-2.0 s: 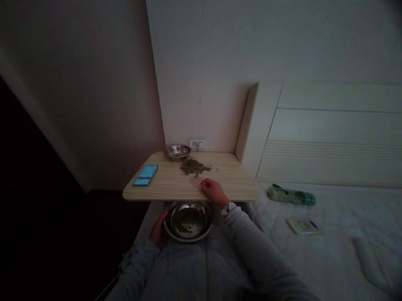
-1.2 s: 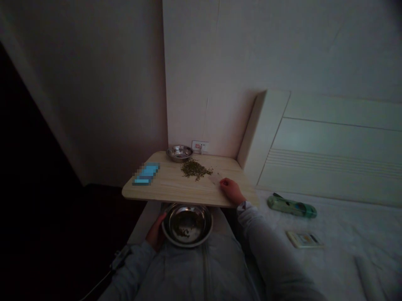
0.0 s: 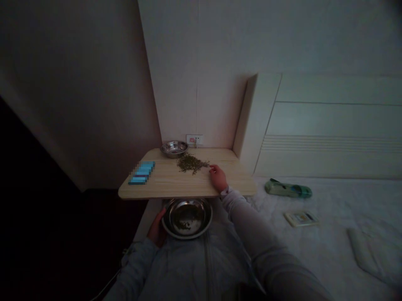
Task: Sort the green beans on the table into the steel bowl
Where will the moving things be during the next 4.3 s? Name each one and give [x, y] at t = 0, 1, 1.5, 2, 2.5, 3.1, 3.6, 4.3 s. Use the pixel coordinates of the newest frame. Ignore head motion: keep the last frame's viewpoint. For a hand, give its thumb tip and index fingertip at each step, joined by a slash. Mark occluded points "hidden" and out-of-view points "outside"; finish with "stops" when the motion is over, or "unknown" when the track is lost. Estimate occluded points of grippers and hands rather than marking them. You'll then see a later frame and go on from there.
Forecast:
translucent plastic scraper card: [205, 169] [204, 171] [202, 172] [201, 173] [201, 174] [199, 175] [197, 177] [197, 180]
right hand: [212, 171]/[210, 166] [210, 172]/[207, 168] [209, 173]/[207, 169] [210, 173]/[206, 170] [210, 174]/[206, 172] [207, 176]/[204, 174] [207, 178]/[204, 175] [207, 181]/[205, 179]

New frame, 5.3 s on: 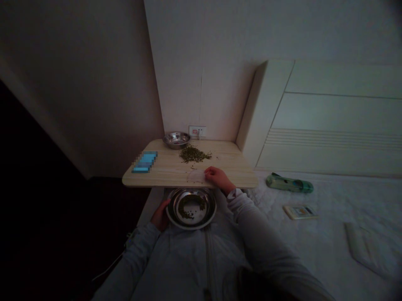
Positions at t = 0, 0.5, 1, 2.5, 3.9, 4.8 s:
translucent plastic scraper card: [197, 176] [197, 177] [196, 179] [193, 177] [196, 168] [198, 167]
right hand: [207, 177]/[205, 175] [207, 178]/[204, 176] [206, 180]/[204, 178] [202, 175]/[198, 174] [205, 168]/[203, 166] [207, 166]/[205, 165]

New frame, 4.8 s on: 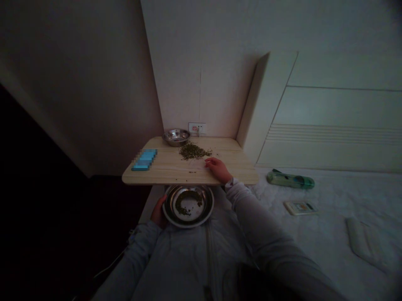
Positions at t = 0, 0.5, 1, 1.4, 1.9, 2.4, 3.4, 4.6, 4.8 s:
translucent plastic scraper card: [198, 165] [198, 165] [191, 170] [188, 171] [203, 165] [204, 168] [201, 171] [202, 168] [200, 168]
right hand: [207, 164]/[205, 162] [208, 164]/[205, 162] [200, 170]/[197, 168] [198, 171]/[195, 170] [212, 163]/[210, 163] [213, 165]/[211, 166] [210, 169]/[210, 171] [211, 166]/[210, 167] [209, 167]/[208, 168]

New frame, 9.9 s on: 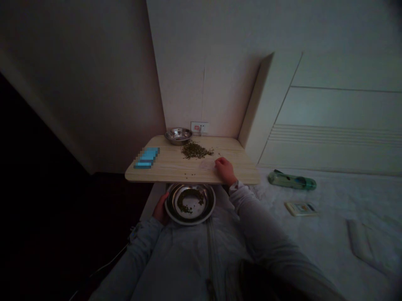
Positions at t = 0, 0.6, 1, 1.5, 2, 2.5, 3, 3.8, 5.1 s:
translucent plastic scraper card: [209, 165] [201, 166] [190, 170] [191, 174] [199, 166] [216, 159] [218, 159] [216, 154] [203, 162]
right hand: [217, 162]/[215, 164] [210, 165]/[208, 166] [199, 169]/[198, 169] [199, 172]/[199, 172] [204, 167]/[207, 169] [222, 159]/[224, 162] [224, 160]/[224, 161] [222, 155]/[222, 155] [211, 169]/[208, 167]

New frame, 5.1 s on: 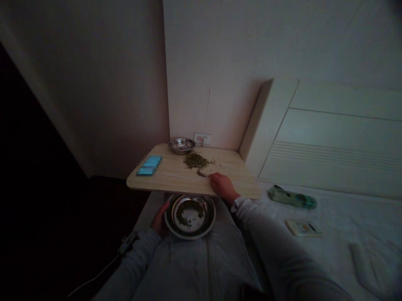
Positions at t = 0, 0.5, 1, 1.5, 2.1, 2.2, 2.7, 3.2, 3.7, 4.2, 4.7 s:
translucent plastic scraper card: [205, 173] [202, 178] [221, 178] [213, 185] [206, 184] [203, 178] [198, 176] [197, 176] [194, 178] [192, 180] [191, 181]
right hand: [212, 180]/[209, 178] [209, 181]/[206, 179] [230, 181]/[228, 180] [222, 190]/[220, 189] [214, 185]/[211, 184] [211, 181]/[208, 180] [204, 178]/[202, 177] [204, 178]/[202, 177] [203, 179]/[201, 178] stops

